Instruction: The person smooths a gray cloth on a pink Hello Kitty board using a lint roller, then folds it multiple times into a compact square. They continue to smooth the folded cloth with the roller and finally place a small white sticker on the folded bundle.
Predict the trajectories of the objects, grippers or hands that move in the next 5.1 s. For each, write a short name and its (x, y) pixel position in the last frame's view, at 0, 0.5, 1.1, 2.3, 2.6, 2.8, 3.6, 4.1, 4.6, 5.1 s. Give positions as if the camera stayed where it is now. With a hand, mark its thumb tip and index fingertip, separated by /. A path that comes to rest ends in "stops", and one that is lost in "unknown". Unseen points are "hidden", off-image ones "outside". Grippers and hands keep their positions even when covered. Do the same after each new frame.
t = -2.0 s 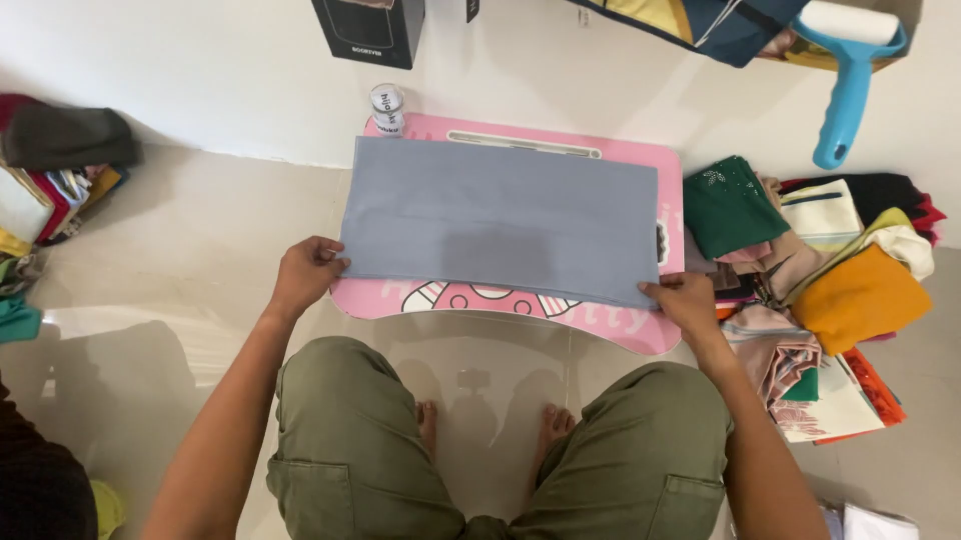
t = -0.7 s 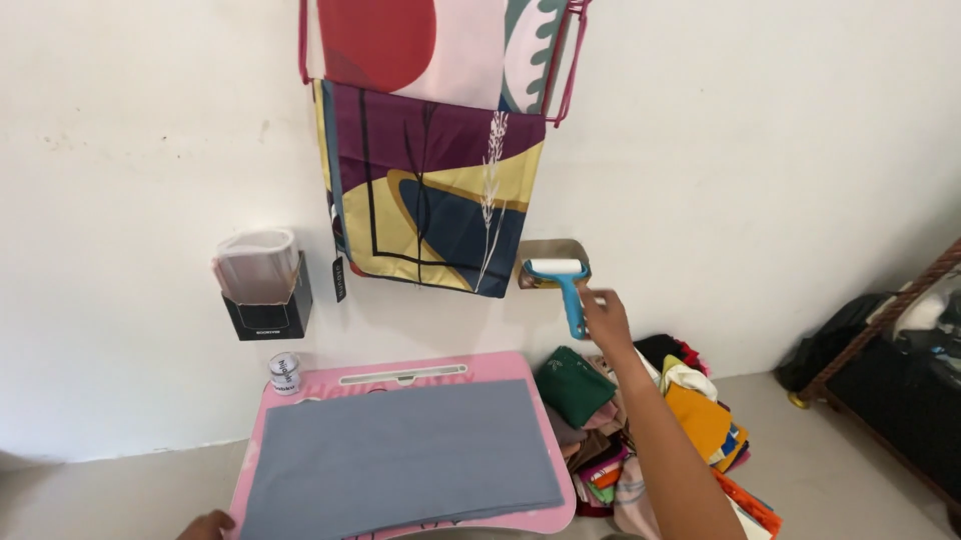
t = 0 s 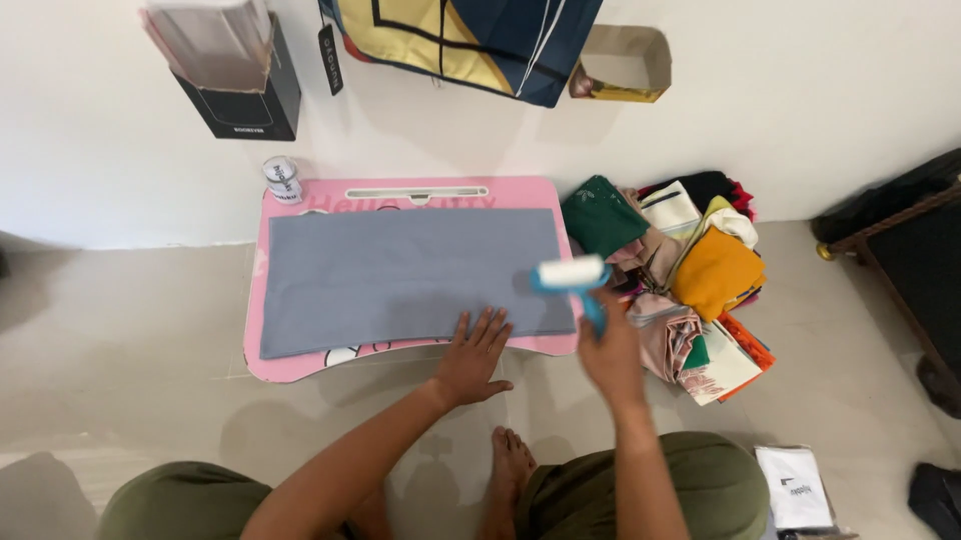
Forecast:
gray cloth: (417, 278) (406, 273) (413, 264) (420, 262) (429, 262) (433, 262) (439, 265) (441, 261) (443, 259) (433, 255)
blue lint roller: (580, 288) (526, 217) (508, 291) (455, 198) (453, 281) (436, 246) (412, 235) (414, 282) (373, 195) (421, 273)
left hand: (512, 385)/(509, 326) (497, 380)/(505, 317) (483, 358)/(500, 327) (465, 348)/(477, 320) (465, 351)/(452, 312) (458, 353)/(454, 317) (446, 356)/(441, 318) (442, 358)/(413, 317) (434, 364)/(418, 318) (421, 398)/(443, 356)
right hand: (587, 322)/(592, 291) (526, 231)/(527, 214) (505, 306)/(505, 283) (448, 218)/(449, 200) (443, 292)/(446, 273) (430, 262)/(431, 242) (404, 249)/(405, 231) (405, 296)/(403, 277) (370, 213)/(369, 190) (428, 279)/(412, 260)

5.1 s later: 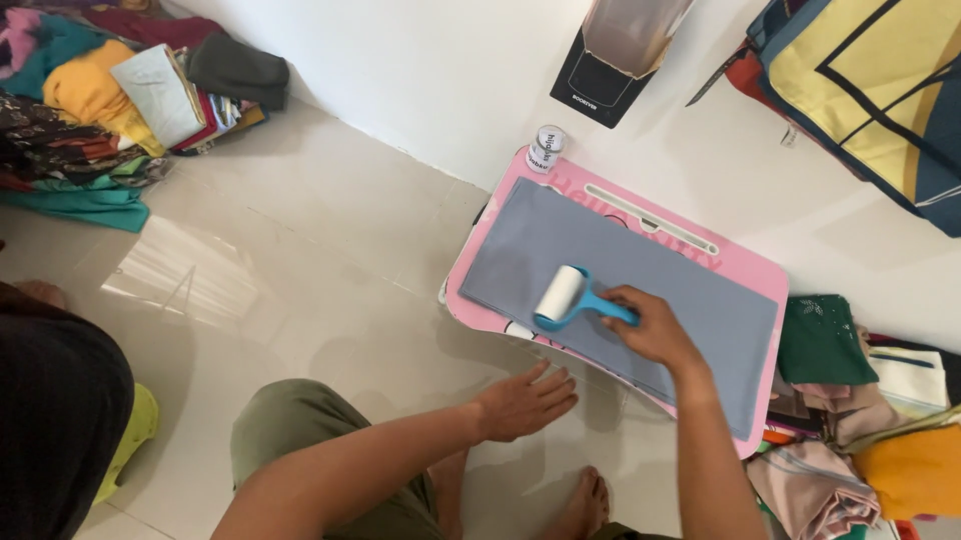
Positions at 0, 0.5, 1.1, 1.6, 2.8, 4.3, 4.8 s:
gray cloth: (623, 301) (621, 305) (618, 300) (625, 303) (623, 326) (616, 312) (636, 319)
blue lint roller: (581, 300) (519, 252) (528, 241) (554, 225) (798, 468) (700, 278) (654, 334)
left hand: (525, 420)/(570, 397) (523, 388)/(555, 336) (508, 397)/(539, 328) (502, 392)/(525, 318) (529, 417)/(567, 339) (579, 441)/(626, 388) (571, 435)/(615, 386)
right hand: (604, 322)/(599, 294) (537, 280)/(538, 251) (537, 265)/(540, 244) (561, 242)/(563, 220) (818, 504)/(815, 465) (702, 297)/(709, 285) (654, 350)/(659, 333)

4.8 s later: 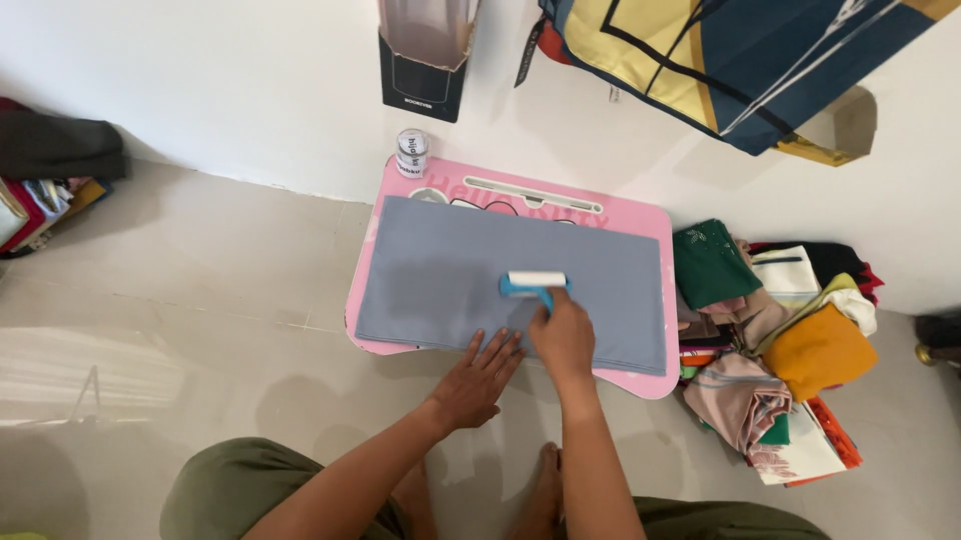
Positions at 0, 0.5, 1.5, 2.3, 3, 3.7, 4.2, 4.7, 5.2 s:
gray cloth: (515, 283) (515, 287) (537, 289) (539, 288) (522, 273) (525, 266) (533, 282) (533, 292) (537, 293)
blue lint roller: (541, 293) (521, 276) (466, 245) (423, 207) (409, 278) (585, 303) (707, 380) (672, 294) (657, 321)
left hand: (495, 409)/(521, 351) (489, 390)/(510, 342) (480, 396)/(500, 341) (471, 394)/(495, 340) (502, 409)/(523, 371) (434, 363)/(410, 331) (465, 358)/(444, 303) (503, 400)/(512, 338) (503, 396)/(513, 343)
right hand: (542, 307)/(546, 290) (525, 293)/(528, 276) (471, 266)/(472, 248) (430, 228)/(429, 208) (438, 290)/(422, 270) (613, 320)/(601, 297) (727, 402)/(722, 376) (673, 314)/(680, 301) (659, 341)/(670, 325)

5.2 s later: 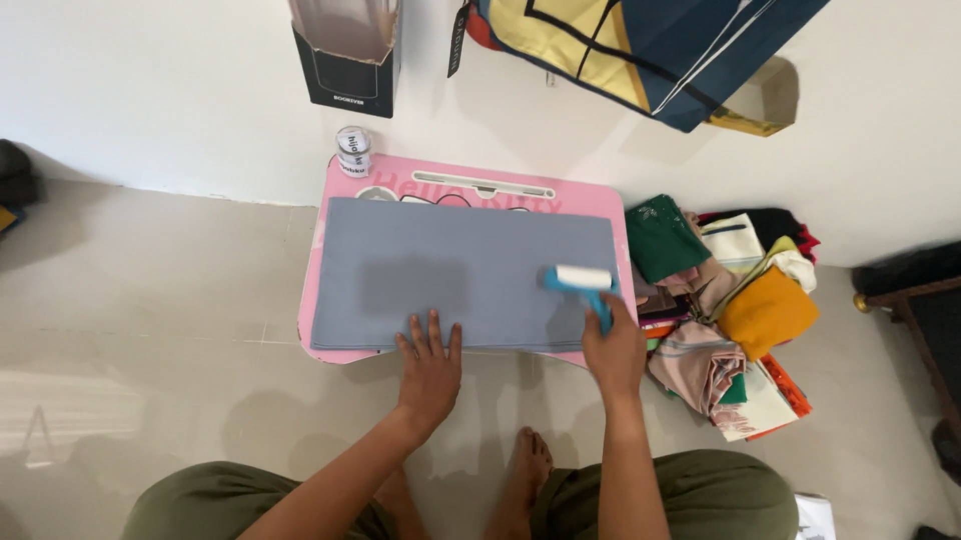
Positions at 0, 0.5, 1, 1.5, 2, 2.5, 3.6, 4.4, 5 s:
gray cloth: (468, 276) (463, 272) (469, 274) (467, 278) (469, 276) (477, 276) (499, 289) (486, 306) (465, 308)
blue lint roller: (589, 291) (560, 218) (520, 301) (495, 242) (461, 214) (432, 286) (370, 209) (657, 293) (778, 138)
left hand: (450, 381)/(454, 327) (435, 382)/(455, 327) (442, 392)/(460, 335) (457, 394)/(456, 336) (445, 384)/(452, 341) (426, 375)/(426, 346) (433, 377)/(419, 351) (424, 395)/(409, 380) (395, 392)/(367, 376)
right hand: (590, 310)/(601, 293) (559, 237)/(567, 222) (524, 322)/(530, 304) (502, 266)/(508, 248) (463, 239)/(469, 223) (438, 308)/(443, 291) (372, 234)/(378, 217) (659, 314)/(668, 293) (763, 165)/(782, 146)

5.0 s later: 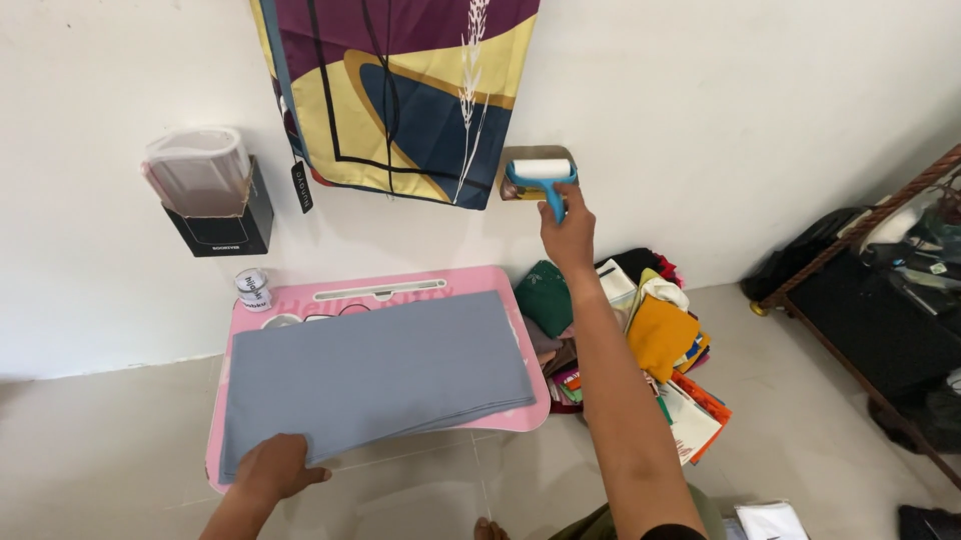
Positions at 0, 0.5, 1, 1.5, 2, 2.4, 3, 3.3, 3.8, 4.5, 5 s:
gray cloth: (375, 375) (385, 367) (391, 380) (401, 386) (408, 372) (401, 375) (401, 367) (404, 364) (405, 384) (403, 377) (423, 353)
left hand: (328, 477)/(300, 469) (305, 499)/(304, 405) (282, 481)/(294, 436) (272, 483)/(291, 448) (211, 395)/(221, 381) (249, 343)/(247, 342) (283, 314)/(293, 305) (339, 308)/(348, 306) (387, 315)/(395, 315) (401, 336)/(396, 322) (377, 368)/(367, 358)
right hand: (543, 203)/(551, 189) (492, 344)/(489, 313) (513, 427)/(497, 386) (544, 416)/(516, 400) (564, 321)/(558, 318) (508, 291)/(511, 288) (483, 283)/(481, 269) (446, 289)/(427, 291) (386, 337)/(398, 322) (404, 322)/(404, 318) (449, 298)/(446, 295)

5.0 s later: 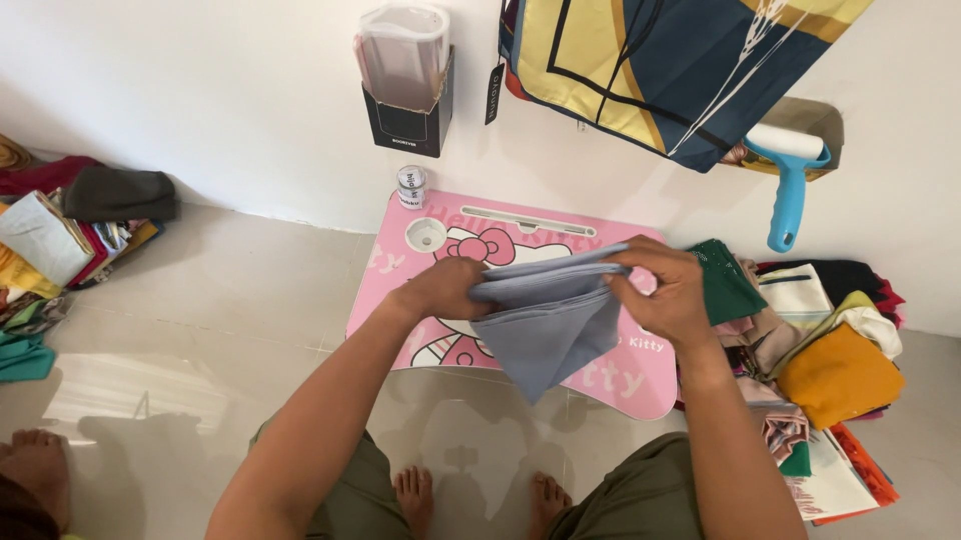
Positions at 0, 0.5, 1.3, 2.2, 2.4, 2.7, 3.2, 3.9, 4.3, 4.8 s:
gray cloth: (548, 318) (560, 261) (565, 280) (576, 303) (572, 293) (574, 287) (588, 282) (527, 307) (527, 290) (526, 299)
left hand: (492, 312)/(484, 296) (478, 249)/(462, 238) (484, 262)/(467, 252) (512, 310)/(489, 293) (492, 272)/(462, 269) (486, 263)/(470, 251) (501, 247)/(503, 220) (448, 360)/(457, 356) (561, 363)/(553, 297) (509, 265)/(515, 251)
right hand: (603, 272)/(601, 268) (644, 248)/(645, 245) (662, 251)/(670, 250) (676, 249)/(678, 245) (662, 256)/(665, 251) (671, 249)/(678, 238) (687, 243)/(702, 215) (588, 384)/(578, 376) (581, 325)/(575, 314) (580, 323)/(577, 311)

